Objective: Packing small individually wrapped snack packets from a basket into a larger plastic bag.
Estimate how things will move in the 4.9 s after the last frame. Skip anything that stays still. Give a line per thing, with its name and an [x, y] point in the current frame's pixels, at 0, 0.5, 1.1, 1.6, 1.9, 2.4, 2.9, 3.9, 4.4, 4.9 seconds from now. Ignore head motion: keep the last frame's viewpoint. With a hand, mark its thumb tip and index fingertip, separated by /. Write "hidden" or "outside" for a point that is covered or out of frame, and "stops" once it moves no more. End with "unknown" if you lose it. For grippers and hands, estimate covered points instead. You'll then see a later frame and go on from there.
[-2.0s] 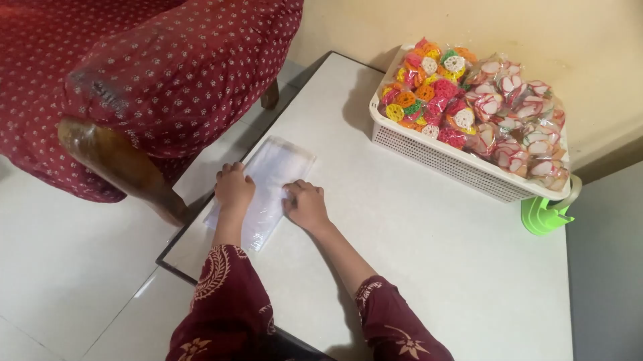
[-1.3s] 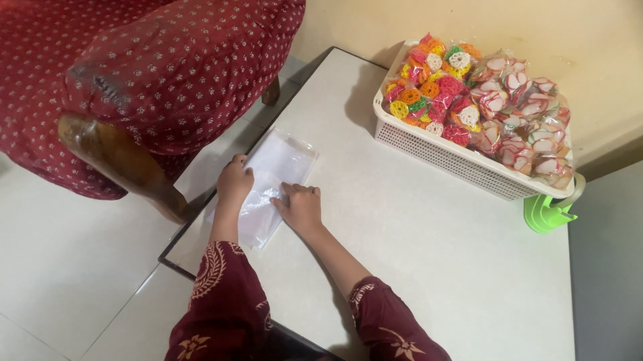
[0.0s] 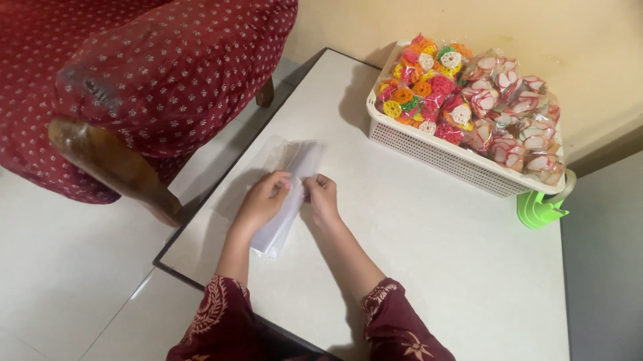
stack of clear plastic bags: [285, 200] [311, 218] [312, 217] [312, 216] [309, 216] [309, 216] [311, 216] [299, 207] [287, 202] [285, 200]
single large clear plastic bag: hidden hidden hidden hidden hidden [330, 216] [367, 237] [365, 237] [365, 234] [383, 241]
left hand: [288, 186]/[291, 179] [297, 200]/[296, 184] [293, 191]/[295, 183] [292, 192]/[295, 183] [293, 198]/[296, 184] [295, 199]/[296, 185] [344, 234]/[348, 214] [332, 225]/[340, 217] [323, 218]/[327, 216] [319, 217]/[325, 211]
right hand: [305, 185]/[305, 185] [347, 216]/[346, 213] [345, 210]/[359, 204] [330, 211]/[335, 198] [309, 214]/[324, 195] [348, 212]/[346, 212] [403, 235]/[400, 236] [397, 249]/[395, 238] [409, 256]/[408, 247] [462, 278]/[459, 272]

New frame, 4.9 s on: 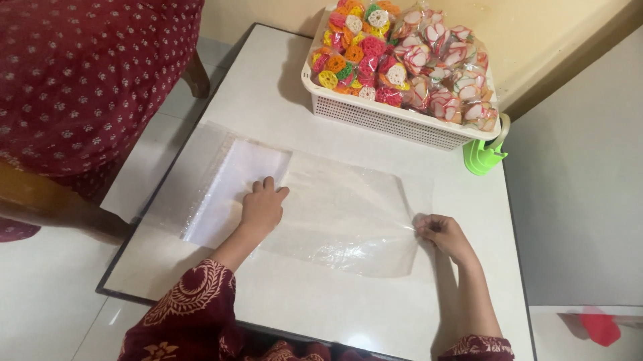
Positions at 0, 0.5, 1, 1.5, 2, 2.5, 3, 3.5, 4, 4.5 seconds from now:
single large clear plastic bag: [344, 216] [381, 218] [388, 214] [385, 217] [379, 219] [381, 218] [371, 212] [380, 222] [379, 224] [374, 219]
left hand: [275, 205]/[280, 197] [275, 206]/[279, 196] [342, 209]/[352, 199] [355, 209]/[366, 199] [346, 214]/[356, 200] [349, 213]/[353, 200] [343, 209]/[342, 196] [373, 251]/[375, 256] [360, 235]/[359, 210] [353, 231]/[352, 205]
right hand: [421, 235]/[418, 230] [463, 238]/[465, 231] [412, 211]/[420, 195] [368, 233]/[372, 215] [363, 219]/[366, 197] [425, 209]/[431, 197] [419, 216]/[424, 203] [388, 229]/[377, 214] [386, 233]/[375, 227] [407, 232]/[398, 233]

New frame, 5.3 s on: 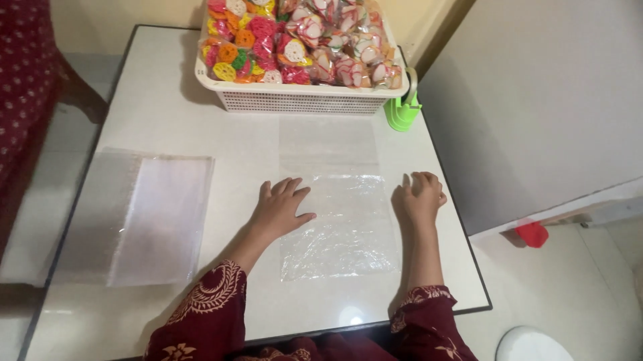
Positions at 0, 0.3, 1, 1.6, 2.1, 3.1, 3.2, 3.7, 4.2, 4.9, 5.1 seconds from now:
single large clear plastic bag: [334, 199] [358, 204] [307, 210] [314, 198] [297, 194] [293, 195] [294, 195] [293, 201] [298, 217] [311, 216] [305, 210]
left hand: [314, 213]/[308, 190] [338, 214]/[333, 191] [274, 212]/[273, 200] [247, 186]/[250, 183] [207, 195]/[205, 194] [288, 196]/[297, 182] [289, 195]/[298, 181] [295, 190]/[307, 173] [272, 190]/[283, 167] [263, 183]/[270, 174] [252, 182]/[257, 175]
right hand: [407, 188]/[413, 175] [450, 205]/[468, 205] [352, 218]/[357, 198] [377, 198]/[388, 189] [373, 184]/[374, 177] [371, 181]/[354, 181] [359, 195]/[344, 187] [296, 226]/[288, 206] [267, 237]/[268, 207] [286, 220]/[272, 222] [312, 220]/[300, 174]

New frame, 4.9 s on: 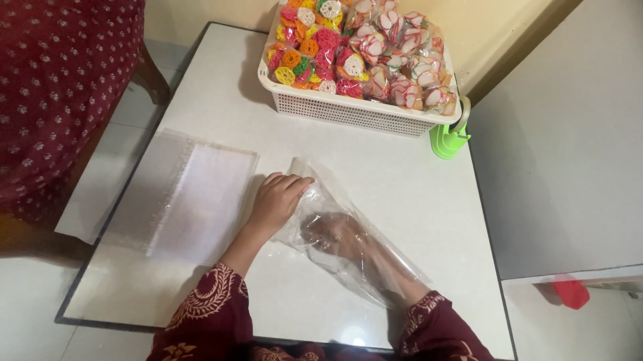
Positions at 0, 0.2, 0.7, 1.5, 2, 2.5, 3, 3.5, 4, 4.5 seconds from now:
single large clear plastic bag: [344, 229] [339, 222] [338, 206] [334, 210] [334, 210] [332, 187] [332, 187] [330, 187] [328, 187] [333, 186]
left hand: [304, 188]/[312, 181] [293, 185]/[299, 179] [293, 168]/[292, 166] [326, 235]/[346, 199] [362, 197]/[364, 181] [345, 168]/[345, 159] [343, 171]/[346, 162] [344, 171]/[347, 163] [342, 170]/[343, 162] [350, 177]/[354, 166]
right hand: [319, 228]/[305, 227] [346, 234]/[340, 185] [344, 252]/[329, 193] [320, 230]/[317, 204] [353, 205]/[343, 201] [366, 198]/[364, 178] [368, 229]/[359, 197] [393, 186]/[397, 152] [384, 187]/[381, 176] [418, 174]/[415, 167]

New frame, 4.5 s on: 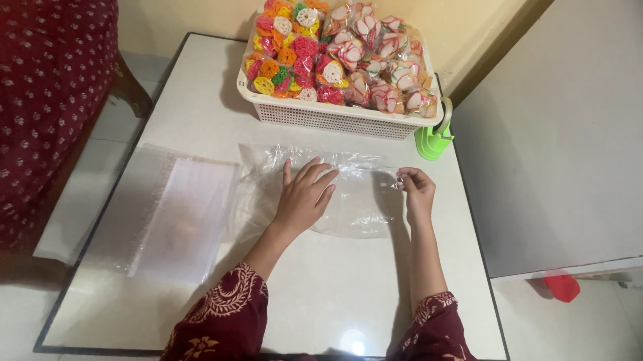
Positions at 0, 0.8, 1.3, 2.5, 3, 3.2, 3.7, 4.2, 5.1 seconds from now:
single large clear plastic bag: [320, 194] [315, 182] [315, 182] [315, 182] [315, 182] [317, 183] [315, 187] [311, 185] [309, 184]
small packet of red-edged white crackers: hidden [350, 19] [342, 12] [349, 20] [419, 119] [417, 181] [402, 197] [371, 182] [361, 181]
left hand: [333, 185]/[337, 174] [326, 42]/[334, 23] [332, 45]/[337, 31] [334, 52]/[334, 10] [362, 170]/[368, 146] [337, 181]/[341, 157] [320, 175]/[319, 170] [315, 174]/[315, 170] [311, 173]/[313, 173]
right hand: [403, 178]/[400, 171] [358, 31]/[359, 22] [336, 15]/[343, 13] [339, 27]/[350, 15] [421, 128]/[435, 126] [425, 180]/[435, 181] [411, 195]/[418, 191] [384, 188]/[387, 183] [375, 180]/[385, 167]

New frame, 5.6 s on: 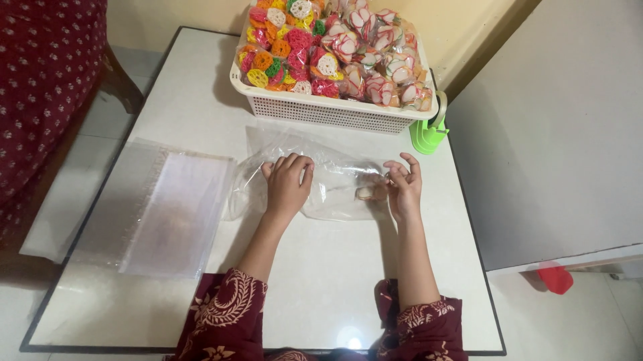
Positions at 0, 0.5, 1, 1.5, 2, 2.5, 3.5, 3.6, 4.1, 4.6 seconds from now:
small packet of red-edged white crackers: [371, 189] [372, 189] [379, 190] [377, 194] [379, 190] [368, 189] [344, 183] stops
left hand: [310, 167]/[312, 167] [309, 165]/[311, 165] [317, 170]/[317, 162] [319, 172]/[320, 165] [320, 173]/[322, 165] [321, 173]/[322, 165] [327, 179]/[325, 164] [330, 179]/[326, 163] [367, 141]/[372, 130] [381, 95]/[377, 85]
right hand: [392, 168]/[403, 156] [374, 185]/[381, 171] [401, 180]/[385, 158] [389, 196]/[383, 203] [383, 213]/[379, 209] [379, 197]/[383, 188] [376, 188]/[370, 180] [386, 186]/[380, 180] [407, 143]/[406, 138] [379, 97]/[395, 81]

